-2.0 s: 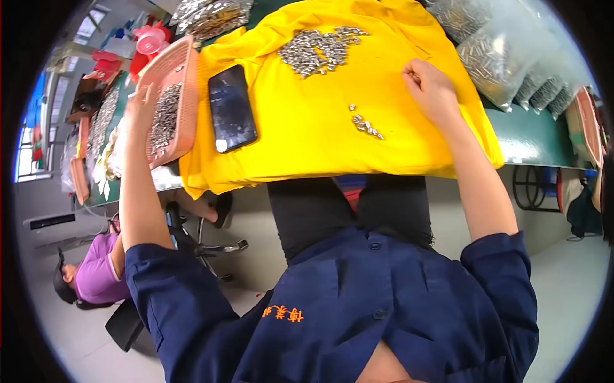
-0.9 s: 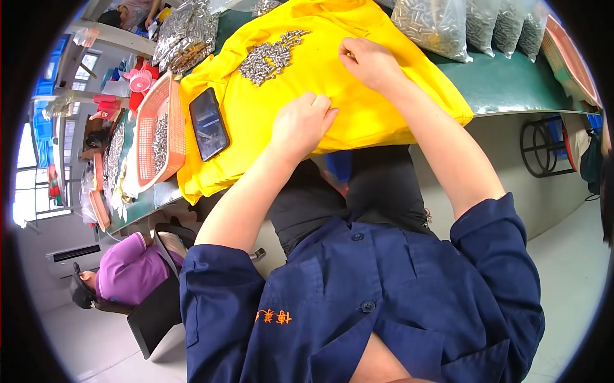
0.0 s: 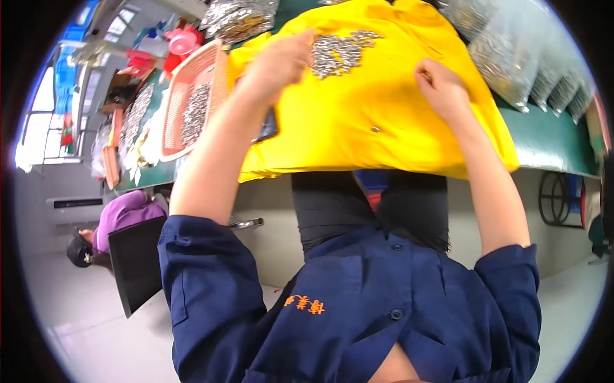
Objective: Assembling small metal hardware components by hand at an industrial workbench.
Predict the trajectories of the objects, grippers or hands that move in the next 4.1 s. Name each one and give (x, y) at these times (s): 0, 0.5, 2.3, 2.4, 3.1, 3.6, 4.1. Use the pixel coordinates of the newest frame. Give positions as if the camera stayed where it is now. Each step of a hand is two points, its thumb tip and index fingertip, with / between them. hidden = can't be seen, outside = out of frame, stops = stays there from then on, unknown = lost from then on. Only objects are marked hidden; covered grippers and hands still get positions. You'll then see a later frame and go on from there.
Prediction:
yellow cloth: (369, 101) (369, 101) (363, 100) (363, 101) (352, 99) (368, 99) (368, 99)
left hand: (307, 30)/(303, 50) (226, 69)/(226, 60) (298, 42)/(293, 35) (298, 45)/(294, 40) (289, 34)/(283, 23) (404, 85)/(402, 81) (347, 53)/(347, 52)
right hand: (419, 75)/(420, 72) (418, 74)/(420, 71) (375, 24)/(380, 19) (375, 27)/(380, 21) (386, 20)/(389, 16) (429, 58)/(426, 51) (396, 34)/(393, 30)

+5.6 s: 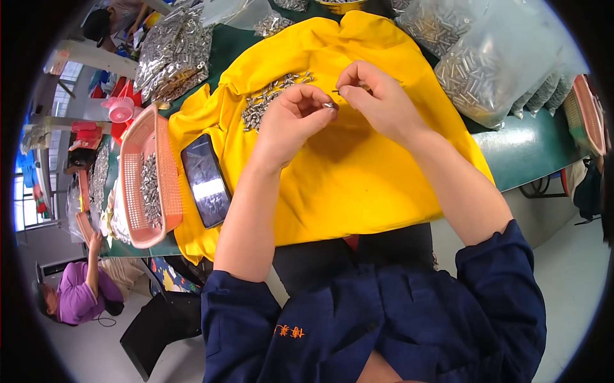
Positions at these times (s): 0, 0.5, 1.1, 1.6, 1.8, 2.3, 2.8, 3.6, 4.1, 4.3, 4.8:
thin threaded metal pin: (336, 91) (336, 96) (335, 107) (336, 107) (336, 108) (339, 98) (339, 105) (349, 86) (343, 91) (340, 103) (337, 111)
small silver metal cap: (329, 105) (325, 102) (328, 108) (332, 109) (332, 109) (326, 103) (335, 106) (348, 140) (355, 159) stops
small silver metal cap: hidden hidden hidden hidden hidden hidden hidden hidden (319, 106) (335, 107) (333, 112)
left hand: (331, 113)/(327, 100) (323, 107)/(326, 95) (324, 113)/(326, 101) (326, 113)/(327, 104) (326, 113)/(327, 103) (321, 107)/(324, 97) (325, 110)/(328, 100) (336, 154)/(339, 146) (313, 115)/(314, 107) (324, 110)/(328, 98) (329, 117)/(332, 106)
right hand: (346, 90)/(345, 89) (345, 97)/(345, 93) (345, 108)/(346, 102) (343, 111)/(348, 103) (342, 108)/(347, 103) (348, 98)/(352, 93) (346, 105)/(349, 100) (357, 85)/(360, 84) (354, 88)/(356, 86) (350, 100)/(350, 100) (347, 113)/(347, 108)

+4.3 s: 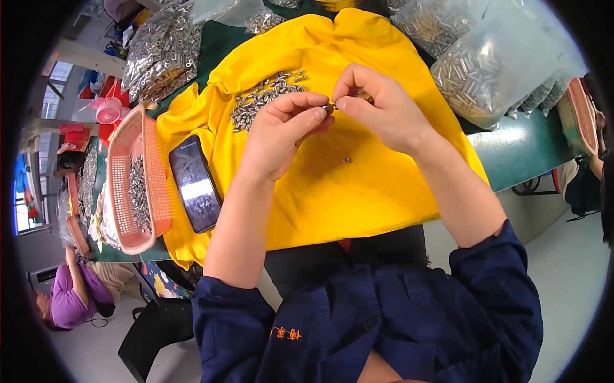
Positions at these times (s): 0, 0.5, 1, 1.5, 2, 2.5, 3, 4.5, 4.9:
thin threaded metal pin: (333, 104) (329, 112) (334, 96) (329, 106) (328, 112) (348, 74) (344, 82) (333, 112) (333, 106)
small silver metal cap: (327, 108) (325, 113) (323, 107) (322, 109) (324, 112) (357, 160) stops
small silver metal cap: hidden hidden hidden hidden hidden hidden (308, 110) (328, 112) (327, 108)
left hand: (315, 111)/(319, 99) (321, 118)/(324, 106) (315, 115)/(319, 104) (310, 111)/(313, 100) (316, 113)/(317, 103) (314, 125)/(315, 117) (306, 113)/(305, 107) (323, 116)/(325, 107) (325, 114)/(324, 106)
right hand: (343, 101)/(343, 101) (340, 114)/(339, 109) (345, 93)/(347, 94) (338, 105)/(339, 104) (337, 111)/(339, 107) (359, 75)/(360, 74) (353, 82)/(354, 81) (342, 114)/(344, 107) (342, 106)/(342, 97)

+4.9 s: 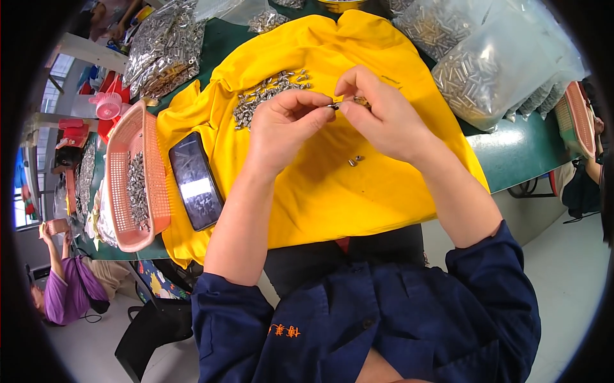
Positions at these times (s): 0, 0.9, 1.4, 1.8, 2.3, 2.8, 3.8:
thin threaded metal pin: (338, 104) (345, 105) (353, 82) (350, 87) (352, 76) (348, 80) (342, 102)
left hand: (329, 112)/(329, 104) (327, 107)/(327, 98) (232, 2)/outside (238, 1)/outside (309, 96)/(311, 89) (305, 106)/(308, 103) (324, 107)/(327, 95)
right hand: (347, 105)/(347, 95) (352, 94)/(351, 92) (366, 86)/(365, 82) (364, 90)/(362, 87) (361, 75)/(356, 72) (357, 81)/(352, 77) (352, 100)/(351, 96)

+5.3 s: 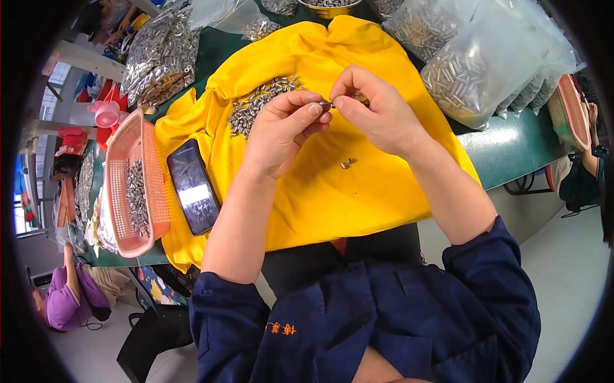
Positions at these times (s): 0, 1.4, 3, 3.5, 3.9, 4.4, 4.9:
thin threaded metal pin: (332, 104) (343, 83) (332, 113) (334, 103) (334, 105) (333, 108) (349, 79)
small silver metal cap: (325, 105) (349, 153) stops
small silver metal cap: hidden hidden (327, 114) (313, 103) (325, 105) (327, 107) (349, 139)
left hand: (312, 106)/(318, 98) (304, 103)/(296, 101) (323, 116)/(327, 108) (306, 109)/(307, 102) (312, 108)/(314, 99) (320, 112)/(320, 104) (340, 149)/(349, 139)
right hand: (340, 103)/(340, 100) (352, 85)/(353, 81) (341, 113)/(342, 108) (346, 101)/(346, 96) (343, 104)/(343, 102) (339, 109)/(340, 103) (360, 82)/(360, 76)

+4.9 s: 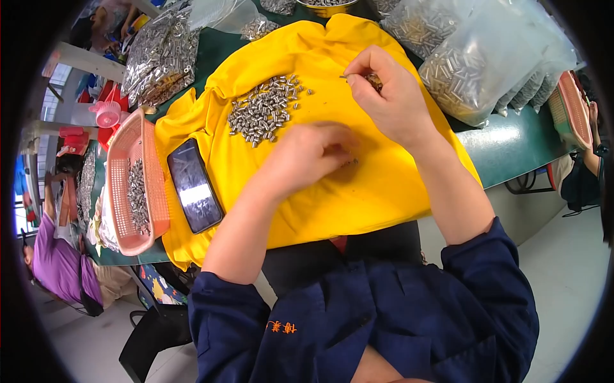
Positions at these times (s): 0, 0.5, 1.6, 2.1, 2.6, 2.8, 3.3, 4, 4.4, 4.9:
thin threaded metal pin: (343, 77) (335, 82) (337, 88) (330, 95) (331, 100) (329, 100) (351, 74) (339, 74) (330, 97) (330, 101)
small silver metal cap: (344, 137) (363, 164) stops
small silver metal cap: hidden hidden (307, 100) (319, 96) (325, 101) (323, 101) (351, 130) (381, 163) stops
left hand: (337, 146)/(345, 136) (307, 95)/(310, 89) (307, 104)/(308, 100) (310, 99)/(316, 90) (316, 103)/(320, 96) (317, 103)/(320, 95) (334, 139)/(340, 130) (298, 87)/(301, 83) (316, 105)/(316, 94) (319, 107)/(322, 95)
right hand: (355, 79)/(355, 73) (345, 84)/(346, 79) (344, 89)/(344, 88) (340, 95)/(339, 93) (340, 103)/(339, 96) (337, 102)/(338, 96) (360, 74)/(359, 71) (350, 75)/(351, 72) (341, 96)/(340, 95) (340, 101)/(341, 96)

